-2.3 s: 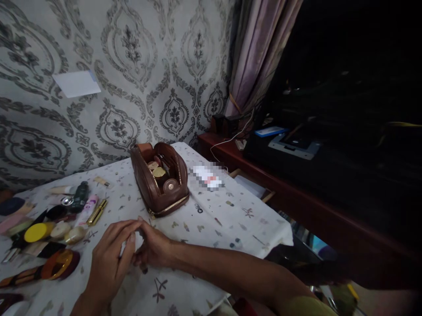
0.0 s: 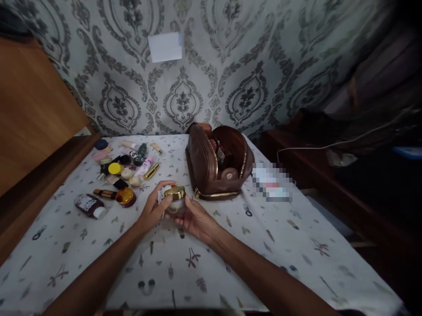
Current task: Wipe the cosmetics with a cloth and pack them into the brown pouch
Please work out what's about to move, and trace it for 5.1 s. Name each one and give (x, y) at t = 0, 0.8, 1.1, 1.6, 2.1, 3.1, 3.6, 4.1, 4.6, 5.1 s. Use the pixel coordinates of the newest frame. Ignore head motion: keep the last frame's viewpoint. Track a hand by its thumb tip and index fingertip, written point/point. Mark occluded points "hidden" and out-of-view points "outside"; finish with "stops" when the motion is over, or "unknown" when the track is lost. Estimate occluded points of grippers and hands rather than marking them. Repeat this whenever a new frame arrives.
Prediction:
white cloth: (162, 196) hidden hidden (160, 212) (160, 208) (160, 215) (157, 217) (157, 208) (157, 204) (157, 210)
frosted jar with gold lid: (175, 201) (183, 202) (183, 206) (173, 209) (171, 201) (172, 204) (171, 210) (167, 208) (167, 210) (169, 202)
left hand: (172, 193)/(175, 184) (173, 203)/(185, 192) (175, 200)/(183, 191) (171, 186)/(177, 194) (163, 181)/(175, 189) (168, 188)/(177, 193) (171, 189)/(177, 199) (164, 182)/(166, 195) (165, 184)/(169, 193) (161, 180)/(173, 187)
right hand: (183, 195)/(172, 197) (175, 205)/(177, 195) (170, 216)/(176, 193) (168, 225)/(170, 196) (176, 204)/(172, 195) (181, 197)/(178, 196) (175, 206)/(171, 194) (173, 207)/(174, 201) (175, 201)/(170, 204) (176, 197)/(164, 204)

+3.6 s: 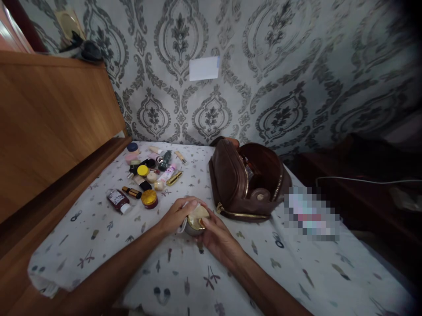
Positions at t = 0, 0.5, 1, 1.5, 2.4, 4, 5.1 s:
white cloth: (183, 226) (182, 216) (182, 212) (181, 218) (183, 212) hidden (190, 224)
frosted jar with gold lid: (196, 221) (192, 218) (191, 220) (194, 212) (200, 213) (206, 211) hidden
left hand: (200, 199)/(202, 211) (192, 191)/(191, 205) (193, 194)/(194, 203) (190, 189)/(198, 198) (184, 187)/(200, 194) unknown
right hand: (202, 218)/(196, 205) (199, 218)/(198, 213) (201, 213)/(194, 214) (202, 209)/(188, 213) (210, 206)/(195, 209) (224, 220)/(210, 199) (255, 187)/(250, 174)

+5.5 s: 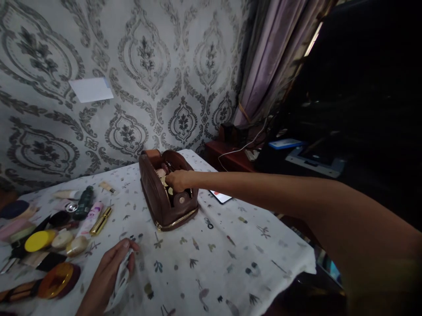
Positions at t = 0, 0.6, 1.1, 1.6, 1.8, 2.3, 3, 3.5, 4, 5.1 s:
white cloth: (121, 276) (121, 279) (121, 279) (120, 280) (119, 250) hidden hidden (81, 293) (109, 279) (88, 289)
beige foundation bottle: (34, 260) (34, 260) (34, 260) (34, 260) (34, 260) (38, 257) (43, 252) (121, 270) (144, 246) (134, 257)
black bottle cap: (51, 262) (51, 262) (51, 262) (51, 262) (51, 262) (53, 262) (66, 239) (104, 235) (126, 246) (113, 254)
left hand: (132, 239)/(136, 248) (130, 240)/(136, 251) (131, 239)/(139, 251) (117, 242)/(128, 242) (122, 247)/(129, 237) (29, 273)/(57, 255) (54, 254)/(57, 241) (90, 244)/(97, 240) (113, 255)/(121, 249) (91, 258)/(108, 256)
right hand: (177, 195)/(172, 189) (177, 194)/(173, 189) (159, 169)/(164, 175) (120, 293)/(125, 295) (107, 274)/(119, 274) (107, 279)/(112, 271) (103, 286)/(106, 266) (103, 293)/(107, 276) (110, 274)/(120, 248) (103, 290)/(118, 269)

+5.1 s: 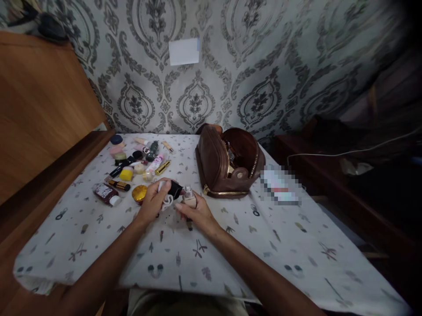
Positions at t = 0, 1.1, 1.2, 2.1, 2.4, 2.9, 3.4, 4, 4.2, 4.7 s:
white cloth: (166, 198) (171, 202) (171, 203) (168, 206) (175, 195) (167, 206) (175, 195) (177, 193) (180, 197) (171, 204)
beige foundation bottle: (189, 199) (185, 207) (185, 205) (181, 210) (187, 210) (184, 213) (185, 210) (189, 205) (193, 203) (188, 206)
black bottle cap: (175, 190) (179, 197) (178, 194) (174, 198) (181, 190) (173, 196) (180, 191) (184, 186) (188, 184) (181, 189)
left hand: (173, 181)/(177, 188) (181, 191)/(183, 191) (176, 186)/(180, 186) (171, 181)/(177, 181) (178, 190)/(181, 180) (167, 178)/(174, 188) (179, 192)/(182, 180) (183, 195)/(175, 176) (183, 204)/(180, 178) (180, 188)/(178, 189)
right hand: (174, 204)/(179, 200) (177, 213)/(178, 204) (177, 211)/(179, 203) (169, 216)/(177, 208) (187, 189)/(177, 201) (176, 206)/(177, 201) (185, 195)/(180, 193) (188, 190)/(185, 188) (193, 185)/(191, 188) (184, 193)/(180, 186)

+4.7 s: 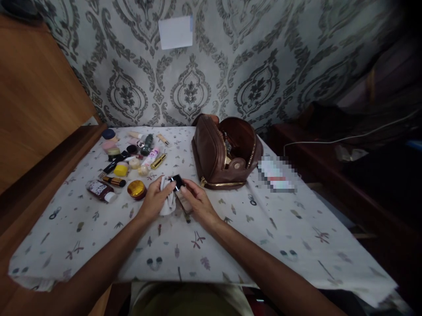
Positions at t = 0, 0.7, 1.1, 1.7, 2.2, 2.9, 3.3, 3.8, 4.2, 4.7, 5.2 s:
white cloth: (167, 198) (164, 186) (180, 191) (185, 204) (171, 183) (184, 197) (176, 187) (179, 190) (187, 206) (183, 195) (183, 191)
beige foundation bottle: (185, 199) (182, 198) (187, 198) (190, 187) (190, 195) (190, 188) (191, 194) (192, 192) (192, 186) (190, 188) (193, 190)
black bottle cap: (177, 183) (177, 179) (178, 174) (186, 171) (184, 175) (182, 173) (182, 174) (183, 173) stops
left hand: (176, 182)/(174, 182) (158, 176)/(157, 169) (183, 195)/(183, 178) (184, 205)/(194, 198) (172, 184)/(174, 175) (181, 198)/(188, 191) (176, 189)/(179, 181) (177, 192)/(182, 184) (185, 205)/(194, 198) (181, 197)/(186, 190) (179, 194)/(183, 187)
right hand: (180, 186)/(176, 179) (182, 185)/(181, 179) (184, 183)/(184, 177) (193, 177)/(191, 177) (186, 180)/(185, 182) (191, 177)/(188, 182) (187, 179)/(186, 183) (190, 176)/(188, 180) stops

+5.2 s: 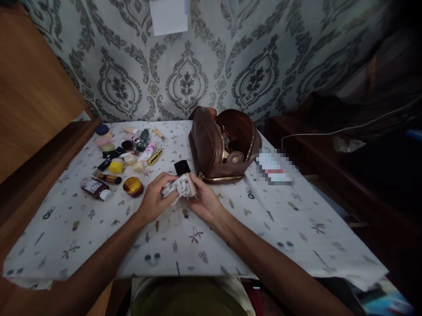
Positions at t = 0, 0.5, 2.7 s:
beige foundation bottle: (190, 185) (191, 184) (242, 124)
black bottle cap: (182, 168) (186, 165) (272, 112)
right hand: (187, 172)/(187, 175) (192, 169)/(185, 173) (243, 129)/(246, 122)

